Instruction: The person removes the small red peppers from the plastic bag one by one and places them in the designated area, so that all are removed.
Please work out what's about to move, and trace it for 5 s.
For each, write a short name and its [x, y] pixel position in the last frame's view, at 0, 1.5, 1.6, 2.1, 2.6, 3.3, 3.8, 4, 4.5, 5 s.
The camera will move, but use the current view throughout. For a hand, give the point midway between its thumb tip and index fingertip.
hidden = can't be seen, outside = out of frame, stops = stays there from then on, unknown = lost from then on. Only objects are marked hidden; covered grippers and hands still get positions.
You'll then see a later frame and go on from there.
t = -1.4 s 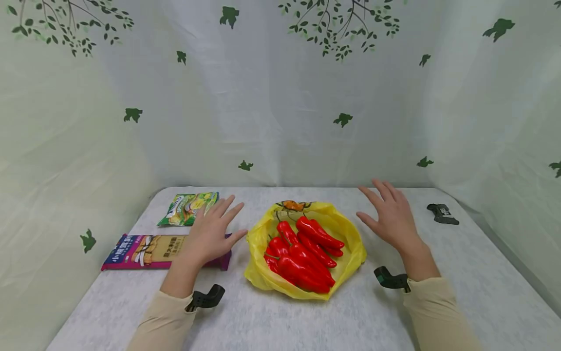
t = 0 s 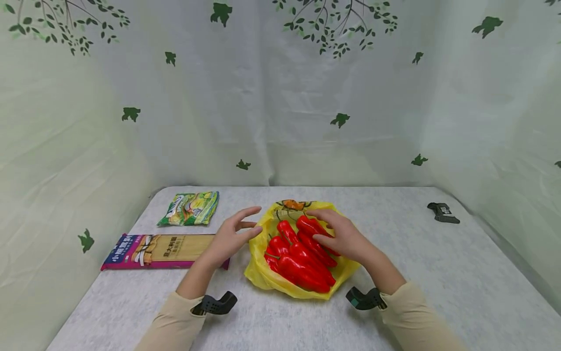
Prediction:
small red pepper: [313, 229] [316, 230] [316, 231] [321, 216] [344, 199] [361, 204] [366, 209] [368, 214] [370, 222] [371, 224]
right hand: [301, 226] [303, 229] [302, 229] [310, 220] [333, 198] [349, 198] [355, 203] [357, 207] [357, 212] [357, 215]

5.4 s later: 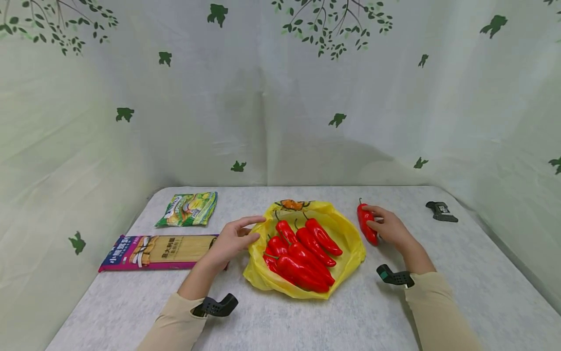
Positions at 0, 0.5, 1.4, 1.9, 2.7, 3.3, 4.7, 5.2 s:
small red pepper: [309, 262] [309, 262] [309, 262] [309, 262] [309, 262] [305, 257] [316, 235] [321, 227]
right hand: [356, 215] [359, 206] [328, 201] [305, 224] [288, 251] [288, 252] [295, 229] [302, 224]

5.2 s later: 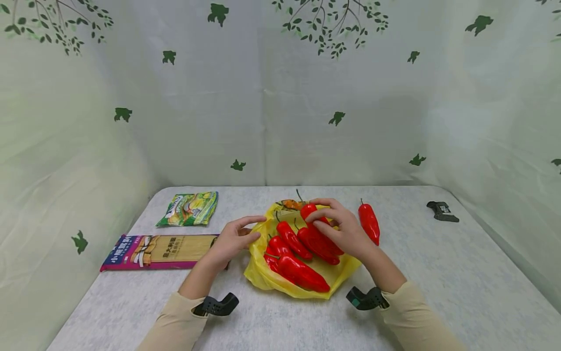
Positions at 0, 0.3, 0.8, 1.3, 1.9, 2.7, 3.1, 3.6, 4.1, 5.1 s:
small red pepper: [321, 226] [330, 217] [347, 205] [363, 199] [378, 203] [385, 218] stops
right hand: [302, 224] [314, 214] [334, 197] [351, 191] [367, 192] [376, 208] [374, 211] [374, 208] [370, 194] [329, 201]

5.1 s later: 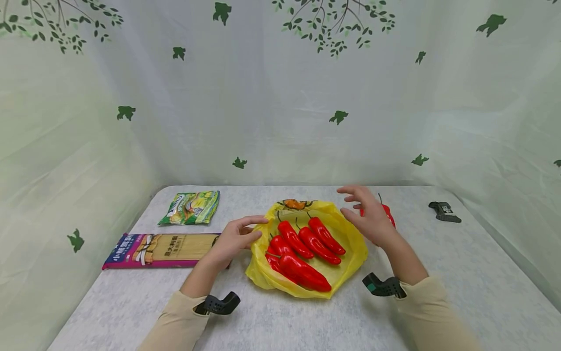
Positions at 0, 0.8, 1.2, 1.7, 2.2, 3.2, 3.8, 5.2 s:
small red pepper: [303, 274] [303, 274] [303, 274] [303, 274] [302, 271] [310, 251] [329, 225] [381, 207]
right hand: [331, 201] [301, 227] [292, 251] [287, 263] [286, 264] [296, 244] [317, 217] [374, 190]

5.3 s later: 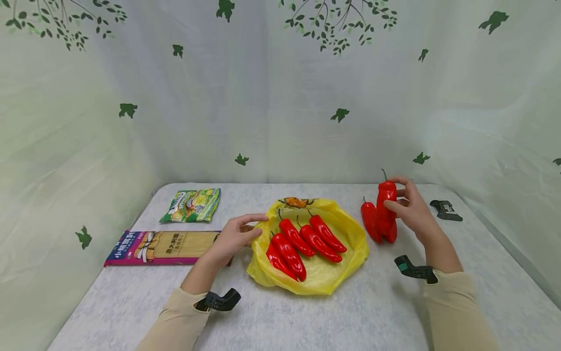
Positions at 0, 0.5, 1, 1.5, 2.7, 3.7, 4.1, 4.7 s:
small red pepper: [387, 206] [400, 211] [404, 220] [403, 224] stops
right hand: [378, 189] [392, 193] [398, 203] [397, 210] [371, 186] [318, 212] [306, 229] [302, 238]

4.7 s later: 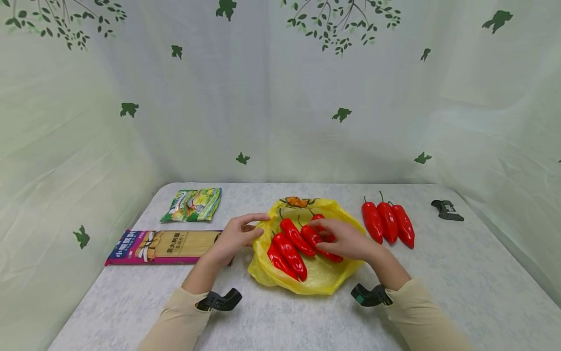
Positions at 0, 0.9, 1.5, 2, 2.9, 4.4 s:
small red pepper: [319, 244] [320, 242] [332, 233] [339, 223] [376, 195] [418, 219]
right hand: [303, 238] [307, 244] [314, 231] [325, 225] [366, 193] [407, 210]

